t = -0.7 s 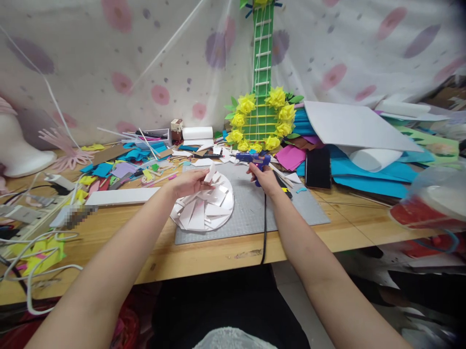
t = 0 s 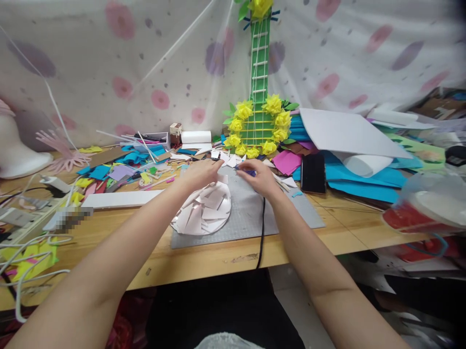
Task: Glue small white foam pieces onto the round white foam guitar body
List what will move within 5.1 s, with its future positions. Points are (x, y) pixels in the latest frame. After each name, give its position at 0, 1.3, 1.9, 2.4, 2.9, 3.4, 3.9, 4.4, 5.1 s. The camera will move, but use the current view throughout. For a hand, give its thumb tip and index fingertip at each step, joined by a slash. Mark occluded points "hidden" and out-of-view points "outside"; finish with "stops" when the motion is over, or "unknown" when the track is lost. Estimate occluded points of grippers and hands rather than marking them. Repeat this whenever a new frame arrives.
left hand: (214, 180)/(223, 166) (215, 189)/(217, 180) (215, 189)/(216, 182) (214, 189)/(216, 183) (215, 189)/(215, 182) (215, 189)/(216, 182) (216, 181)/(217, 180) (218, 183)/(221, 179) (218, 184)/(221, 179)
right hand: (237, 171)/(237, 168) (226, 184)/(224, 180) (227, 185)/(221, 181) (225, 188)/(220, 184) (223, 188)/(220, 184) (221, 189)/(223, 191) (221, 189)/(223, 191) (221, 188)/(220, 182) (221, 189)/(220, 182)

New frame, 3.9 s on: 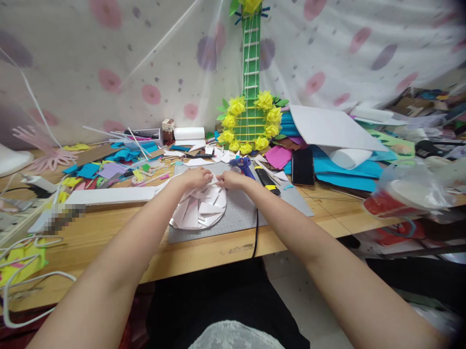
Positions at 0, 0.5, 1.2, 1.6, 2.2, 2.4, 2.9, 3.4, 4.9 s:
right hand: (216, 185)/(218, 187) (216, 184)/(214, 178) (216, 184)/(215, 178) (217, 184)/(215, 177) (217, 185)/(215, 177) (217, 184)/(215, 177) (218, 185)/(215, 177) (218, 180)/(210, 172) (218, 182)/(209, 172)

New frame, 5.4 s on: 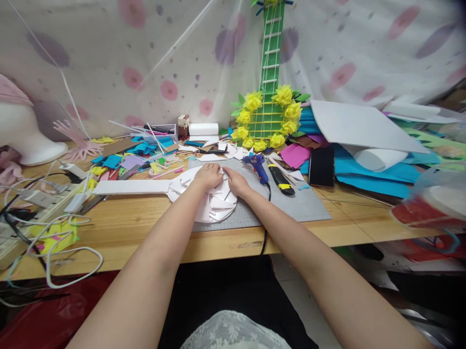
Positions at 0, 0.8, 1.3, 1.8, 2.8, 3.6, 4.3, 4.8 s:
white foam guitar body with neck: (205, 195) (205, 195) (205, 195) (205, 195) (203, 196) (204, 180) stops
left hand: (221, 173)/(219, 169) (222, 173)/(219, 170) (216, 177)/(218, 169) (216, 178)/(219, 169) (179, 173)/(183, 170) (183, 164)/(186, 161) (216, 168)/(219, 161) (223, 178)/(221, 162)

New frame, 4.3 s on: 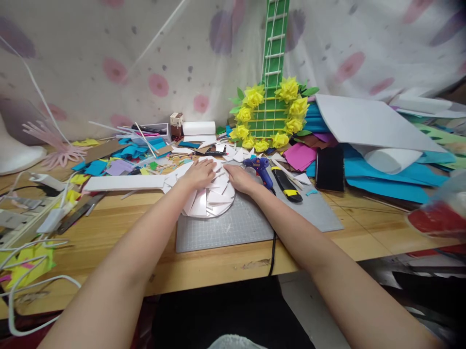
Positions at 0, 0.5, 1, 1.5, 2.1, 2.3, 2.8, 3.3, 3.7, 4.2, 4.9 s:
left hand: (214, 173)/(217, 164) (222, 184)/(219, 165) (215, 182)/(217, 165) (214, 184)/(217, 165) (217, 176)/(216, 166) (215, 169)/(217, 166) (214, 171)/(217, 166) (214, 171)/(218, 167) (213, 170)/(217, 165) (206, 164)/(206, 163) (205, 166)/(203, 162)
right hand: (228, 174)/(221, 167) (225, 175)/(219, 166) (225, 175)/(218, 166) (224, 175)/(221, 166) (226, 175)/(222, 167) (226, 175)/(222, 166) (228, 175)/(223, 166) (227, 175)/(223, 166) (233, 162)/(226, 157) (234, 172)/(231, 161) (226, 178)/(223, 170)

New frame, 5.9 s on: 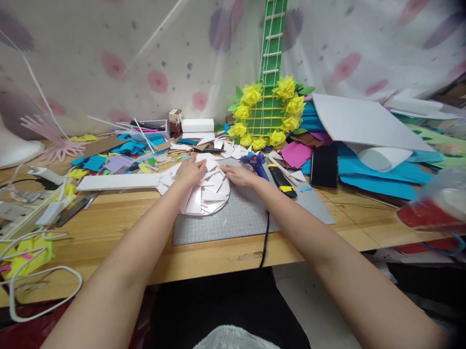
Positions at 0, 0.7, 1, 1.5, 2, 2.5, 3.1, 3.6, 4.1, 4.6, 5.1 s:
blue hot glue gun: (256, 162) (256, 162) (256, 162) (256, 162) (255, 163) (264, 161) (280, 150) (273, 152) (258, 157) (247, 156) (246, 153)
white foam guitar body with neck: (198, 188) (197, 188) (194, 188) (187, 195) stops
small white triangular foam piece: hidden hidden hidden hidden hidden hidden hidden (243, 149) (209, 166) stops
left hand: (205, 164)/(205, 161) (204, 165)/(205, 160) (201, 166)/(202, 162) (194, 170)/(193, 153) (194, 168)/(196, 158) (200, 159)/(201, 152) (245, 161)/(244, 141) (252, 158)/(250, 154) (206, 155)/(218, 159) (205, 152)/(211, 159) (205, 153)/(210, 160)
right hand: (224, 173)/(216, 166) (223, 173)/(217, 167) (227, 172)/(223, 161) (254, 181)/(265, 181) (251, 170)/(257, 169) (257, 162)/(258, 164) (275, 155)/(273, 158) (271, 155)/(264, 160) (254, 160)/(249, 170) (238, 156)/(240, 171) (238, 153)/(241, 167)

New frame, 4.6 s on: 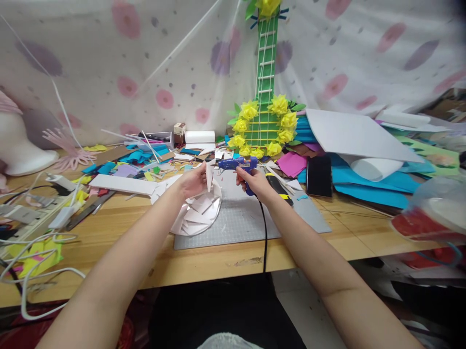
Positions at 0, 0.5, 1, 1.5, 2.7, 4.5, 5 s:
blue hot glue gun: (242, 167) (243, 163) (242, 168) (241, 175) (245, 166) (258, 173) (258, 173)
left hand: (206, 162)/(212, 169) (206, 163)/(211, 170) (205, 162)/(211, 168) (205, 162)/(216, 165) (208, 165)/(213, 170) (213, 204)/(210, 198) (215, 203)/(207, 196)
right hand: (236, 166)/(238, 180) (236, 163)/(240, 176) (236, 169)/(242, 181) (235, 180)/(243, 187) (240, 168)/(243, 180) (251, 173)/(250, 182) (251, 173)/(249, 182)

